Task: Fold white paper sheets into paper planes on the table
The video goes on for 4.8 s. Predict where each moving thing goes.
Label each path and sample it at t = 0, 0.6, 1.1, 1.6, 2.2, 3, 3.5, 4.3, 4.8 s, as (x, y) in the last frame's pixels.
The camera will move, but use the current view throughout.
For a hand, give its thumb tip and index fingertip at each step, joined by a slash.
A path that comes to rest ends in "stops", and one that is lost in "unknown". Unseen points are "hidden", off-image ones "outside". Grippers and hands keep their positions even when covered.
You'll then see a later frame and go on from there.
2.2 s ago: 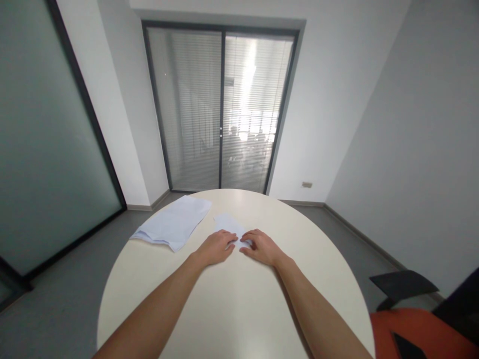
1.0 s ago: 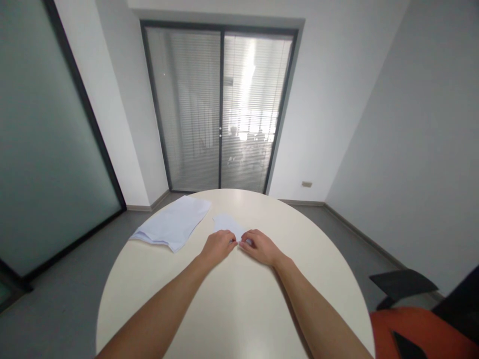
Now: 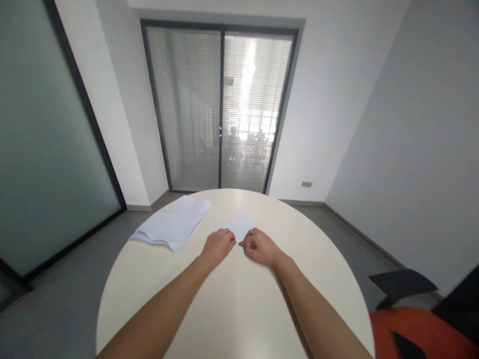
left hand: (235, 242)/(234, 242) (239, 247)/(236, 242) (233, 243)/(235, 239) (239, 249)/(236, 239) (235, 242)/(236, 239) (233, 242)/(234, 238) (237, 242)/(232, 241) (237, 242)/(229, 232) (234, 242)/(229, 232)
right hand: (247, 247)/(239, 246) (246, 249)/(239, 247) (247, 249)/(239, 247) (247, 249)/(239, 247) (246, 251)/(239, 247) (247, 246)/(242, 240) (250, 241)/(244, 236) (258, 241)/(256, 238) (259, 243)/(261, 242)

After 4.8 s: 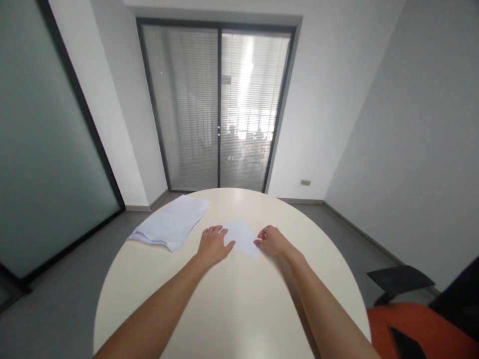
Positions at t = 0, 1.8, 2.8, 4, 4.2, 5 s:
left hand: (233, 241)/(228, 232) (234, 243)/(230, 233) (221, 234)/(225, 232) (218, 231)/(222, 226) (217, 232)/(223, 225) (225, 236)/(231, 236)
right hand: (258, 242)/(260, 241) (257, 240)/(254, 240) (255, 234)/(257, 240) (261, 231)/(260, 228) (261, 231)/(259, 227) (259, 232)/(255, 230)

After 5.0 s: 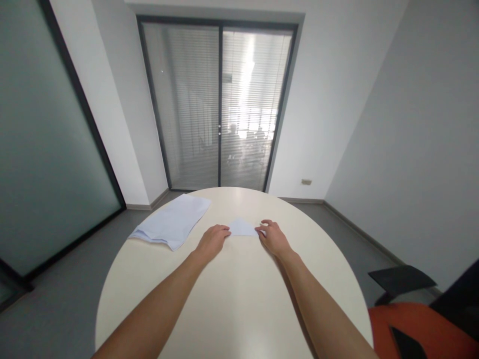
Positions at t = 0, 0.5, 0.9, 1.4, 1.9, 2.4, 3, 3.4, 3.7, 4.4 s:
left hand: (225, 235)/(232, 235) (239, 246)/(239, 233) (240, 246)/(238, 233) (240, 244)/(237, 233) (240, 244)/(236, 233) (241, 248)/(242, 237) (241, 248)/(241, 236) (241, 248)/(241, 237) (240, 245)/(239, 237) (223, 234)/(226, 230)
right hand: (260, 231)/(256, 229) (241, 241)/(236, 230) (249, 242)/(248, 229) (259, 235)/(255, 235) (259, 232)/(258, 235) (259, 230)/(257, 232) (259, 228)/(255, 227) (259, 230)/(254, 224) (260, 229)/(256, 221) (260, 233)/(254, 229)

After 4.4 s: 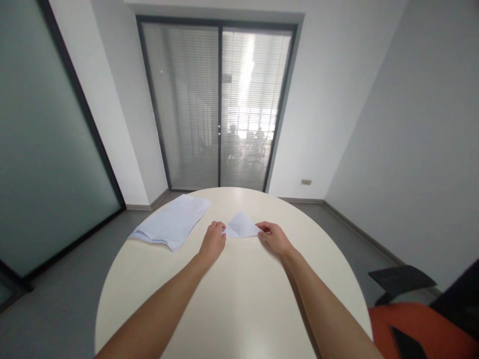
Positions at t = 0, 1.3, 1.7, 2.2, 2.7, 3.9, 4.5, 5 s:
small folded white paper: (241, 227) (241, 226) (241, 227) (240, 231) (241, 233) (241, 233) (242, 235) (244, 239)
left hand: (223, 235)/(226, 230) (223, 228)/(224, 228) (223, 229)/(223, 230) (222, 230)/(221, 232) (223, 234)/(233, 231) (234, 239)/(235, 239) (236, 246)/(238, 243) (238, 248)/(241, 246)
right hand: (260, 233)/(254, 230) (258, 230)/(257, 230) (259, 230)/(256, 229) (259, 231)/(258, 231) (260, 233)/(263, 230) (251, 239)/(250, 228) stops

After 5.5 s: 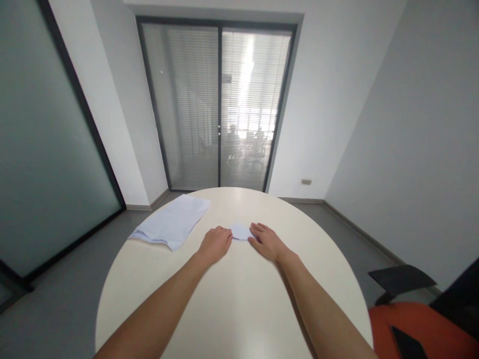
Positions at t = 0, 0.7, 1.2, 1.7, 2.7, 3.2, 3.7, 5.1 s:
small folded white paper: (241, 232) (242, 232) (241, 232) (238, 235) (237, 239) (238, 241) (242, 241) (244, 242)
left hand: (232, 235)/(232, 236) (230, 238)/(233, 234) (227, 229)/(231, 226) (226, 228)/(226, 220) (236, 245)/(238, 233) (239, 254)/(240, 227) (242, 251)/(243, 238) (241, 256)/(248, 246)
right hand: (250, 239)/(248, 231) (255, 231)/(249, 228) (254, 226)/(253, 218) (250, 228)/(245, 222) (244, 243)/(238, 236) (244, 242)/(239, 230) (248, 237)/(241, 233) (246, 238)/(238, 233)

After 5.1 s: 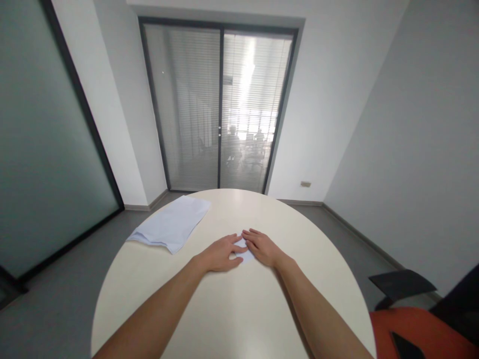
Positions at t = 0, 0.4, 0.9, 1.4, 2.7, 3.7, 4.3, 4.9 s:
left hand: (241, 260)/(248, 250) (244, 262)/(248, 246) (242, 250)/(239, 236) (237, 247)/(236, 235) (234, 247)/(237, 243) (230, 237)/(231, 239) (228, 236)/(232, 234) (227, 238)/(233, 239)
right hand: (247, 241)/(238, 236) (250, 242)/(243, 235) (251, 242)/(244, 241) (246, 245)/(241, 244) (242, 242)/(239, 243) (249, 238)/(250, 245) (250, 235)/(244, 234) (248, 235)/(242, 232)

